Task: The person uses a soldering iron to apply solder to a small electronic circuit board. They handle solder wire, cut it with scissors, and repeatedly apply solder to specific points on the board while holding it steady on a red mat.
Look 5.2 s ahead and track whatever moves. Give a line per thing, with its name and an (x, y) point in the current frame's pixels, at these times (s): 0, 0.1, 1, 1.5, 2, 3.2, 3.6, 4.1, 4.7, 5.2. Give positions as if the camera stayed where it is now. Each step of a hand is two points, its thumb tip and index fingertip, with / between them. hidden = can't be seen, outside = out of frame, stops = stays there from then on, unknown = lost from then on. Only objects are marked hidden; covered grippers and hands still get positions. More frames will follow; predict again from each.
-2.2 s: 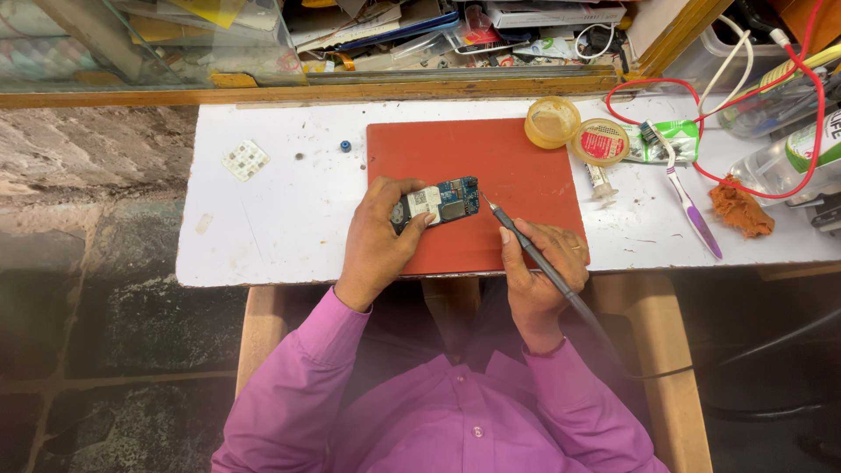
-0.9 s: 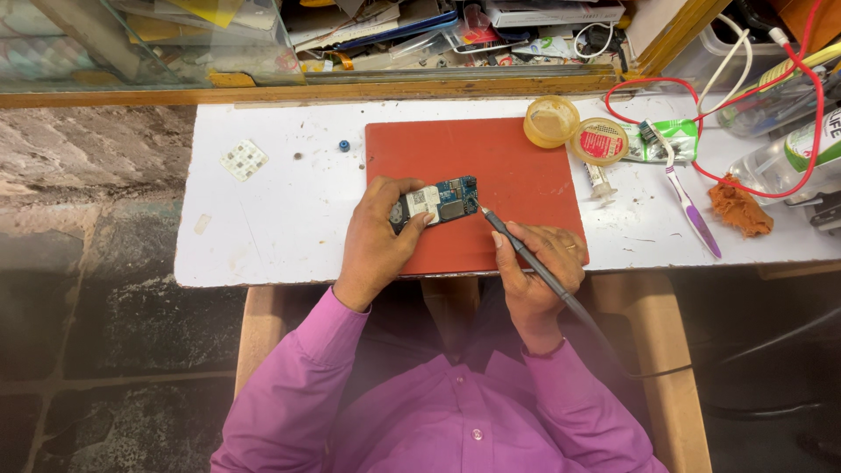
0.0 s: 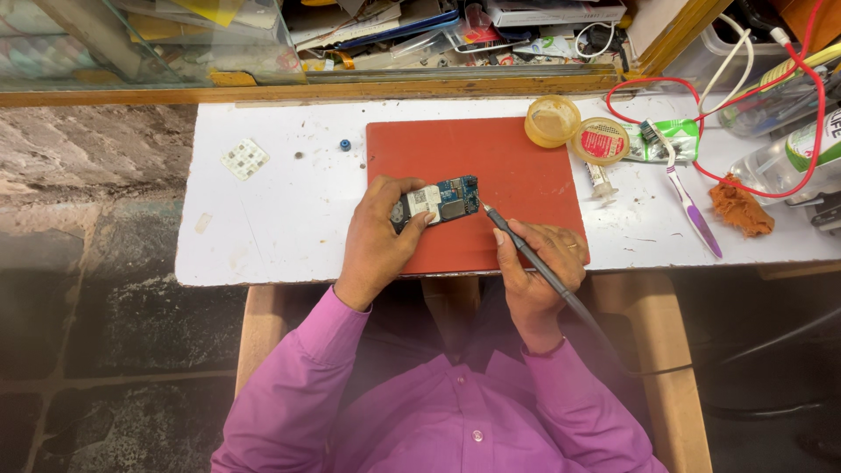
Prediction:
opened phone circuit board: (435, 204) (435, 204) (435, 204) (436, 204) (436, 205) (436, 204) (435, 205) (444, 187) stops
black soldering iron: (535, 259) (536, 259) (536, 259) (546, 250) (545, 249) (551, 253) (557, 258) (579, 242) (547, 200) (538, 192)
left hand: (428, 215)/(419, 187) (428, 215)/(419, 187) (429, 216)/(420, 188) (429, 216)/(420, 188) (430, 217)/(421, 189) (430, 217)/(421, 188) (425, 214)/(419, 189) (431, 181)/(440, 139) (529, 241)/(520, 200) (547, 237)/(545, 213)
right hand: (501, 231)/(512, 225) (502, 231)/(513, 225) (502, 232)/(513, 226) (514, 228)/(525, 221) (513, 226)/(523, 219) (521, 231)/(530, 224) (527, 236)/(537, 227) (575, 226)/(573, 210) (566, 201)/(535, 185) (591, 224)/(562, 209)

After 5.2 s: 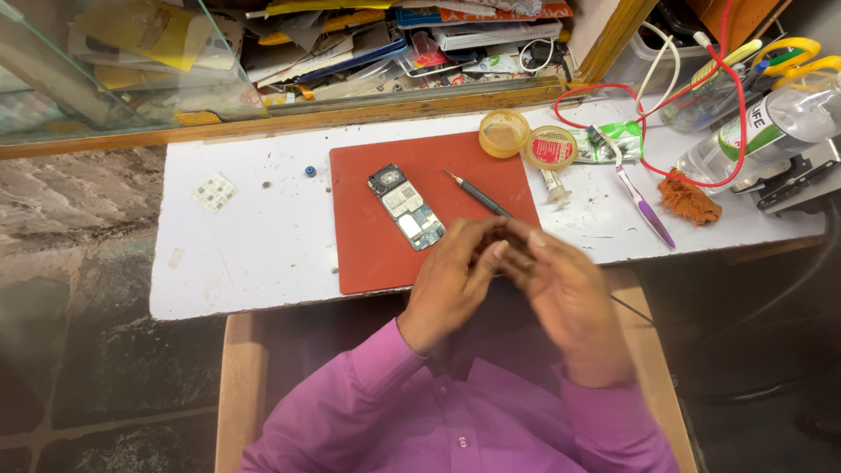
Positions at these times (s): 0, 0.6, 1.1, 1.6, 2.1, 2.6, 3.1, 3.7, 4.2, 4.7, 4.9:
black soldering iron: (494, 206) (511, 208) stops
green solder wire spool: hidden hidden hidden hidden hidden hidden hidden (546, 141) (479, 124) (463, 133) (462, 116)
left hand: (505, 249)/(503, 226) (510, 268)/(510, 246) (616, 289)/(623, 266) (523, 307)/(524, 286) (509, 318)/(511, 298) (458, 273)/(438, 248) (434, 247)/(403, 185) (485, 175)/(479, 128) (497, 130)/(502, 118) (482, 122)/(482, 127) (480, 121)/(479, 110)
right hand: (547, 232)/(519, 221) (665, 31)/outside outside outside outside outside outside (560, 131)/(560, 121) (516, 115)/(515, 115) (509, 115)/(510, 111) (534, 96)/(513, 102)

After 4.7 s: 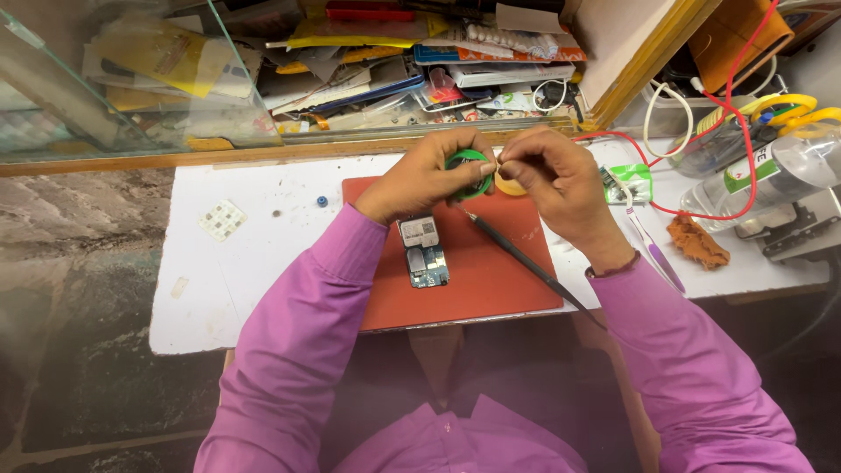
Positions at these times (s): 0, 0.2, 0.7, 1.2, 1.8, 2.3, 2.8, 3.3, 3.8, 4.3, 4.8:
green solder wire spool: (468, 172) (467, 156) (469, 163) (420, 123) (439, 149) (441, 149) (437, 146) (405, 186) (379, 202) (393, 203) (395, 202)
yellow-handled scissors: (786, 114) (786, 114) (786, 114) (786, 114) (786, 114) (797, 105) (708, 165) (590, 245) (620, 251) (566, 262) (479, 281)
left hand: (488, 163)/(487, 167) (485, 162)/(485, 151) (496, 172)/(490, 170) (448, 123)/(439, 133) (463, 159)/(458, 163) (466, 158)/(460, 163) (461, 155)/(458, 159) (430, 191)/(429, 194) (404, 204)/(404, 208) (419, 208)/(420, 210) (420, 208)/(421, 209)
right hand: (515, 158)/(516, 154) (541, 140)/(519, 144) (506, 168)/(506, 166) (713, 200)/(692, 204) (798, 97)/(810, 95) (769, 69)/(783, 56) unknown

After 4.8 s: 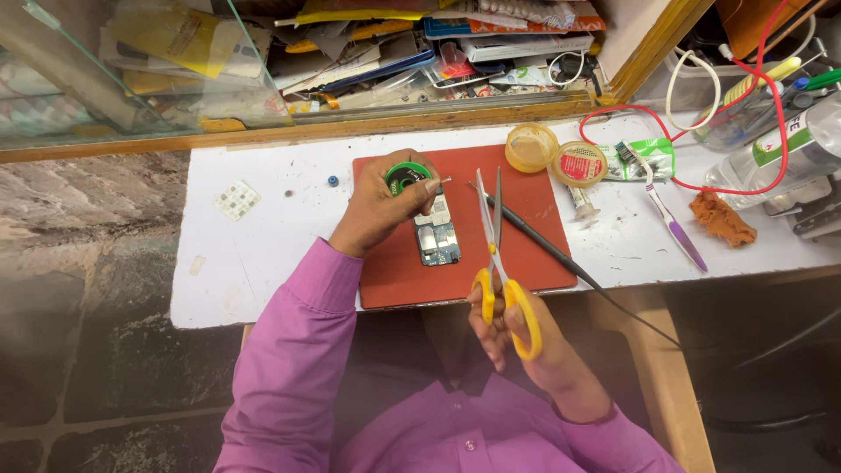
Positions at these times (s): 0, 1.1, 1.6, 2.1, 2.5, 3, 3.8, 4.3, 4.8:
green solder wire spool: (409, 180) (414, 184) (417, 182) (414, 357) (390, 391) (362, 406) (354, 345) (348, 138) (394, 160)
yellow-handled scissors: (494, 256) (465, 246) (469, 240) (685, 140) (653, 169) (658, 176) stops
left hand: (434, 185)/(435, 186) (441, 191)/(444, 194) (444, 191)/(446, 194) (427, 369)/(424, 363) (407, 407)/(392, 390) (381, 408)/(375, 406) (378, 342)/(375, 340) (374, 138)/(367, 146) (418, 161)/(416, 161)
right hand: (518, 307)/(477, 301) (474, 290)/(467, 295) (481, 288)/(473, 296) (675, 184)/(697, 183) (665, 183)/(690, 181) (528, 410)/(542, 399) (530, 353)/(534, 346) (589, 222)/(593, 215) (530, 252)/(544, 245)

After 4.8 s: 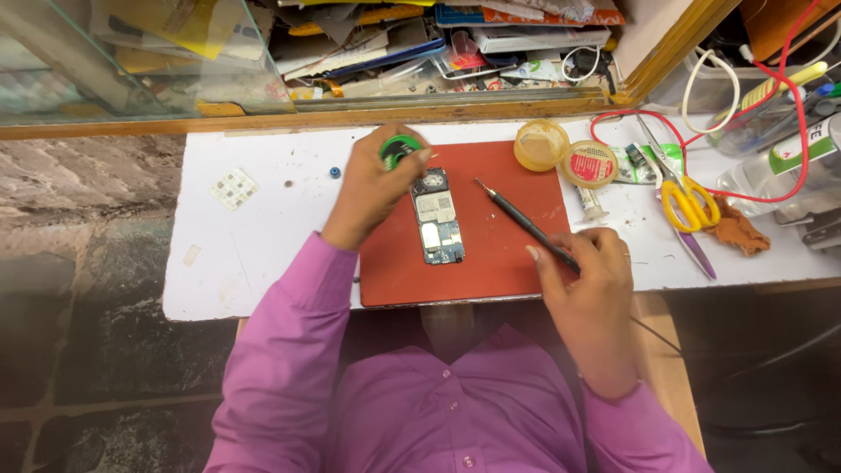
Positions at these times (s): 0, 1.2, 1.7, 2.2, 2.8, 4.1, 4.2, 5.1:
green solder wire spool: (401, 152) (412, 153) (414, 158) (422, 154) (448, 180) (440, 171) stops
left hand: (426, 155)/(424, 155) (436, 154)/(431, 149) (440, 154)/(434, 149) (441, 154)/(442, 150) (470, 184)/(463, 170) (464, 171)/(459, 164) stops
right hand: (539, 256)/(555, 249) (507, 223)/(504, 219) (687, 199)/(706, 193) (549, 255)/(549, 243) (481, 174)/(478, 180) (547, 144)/(541, 139) (547, 145)/(540, 138) (563, 121)/(562, 115)

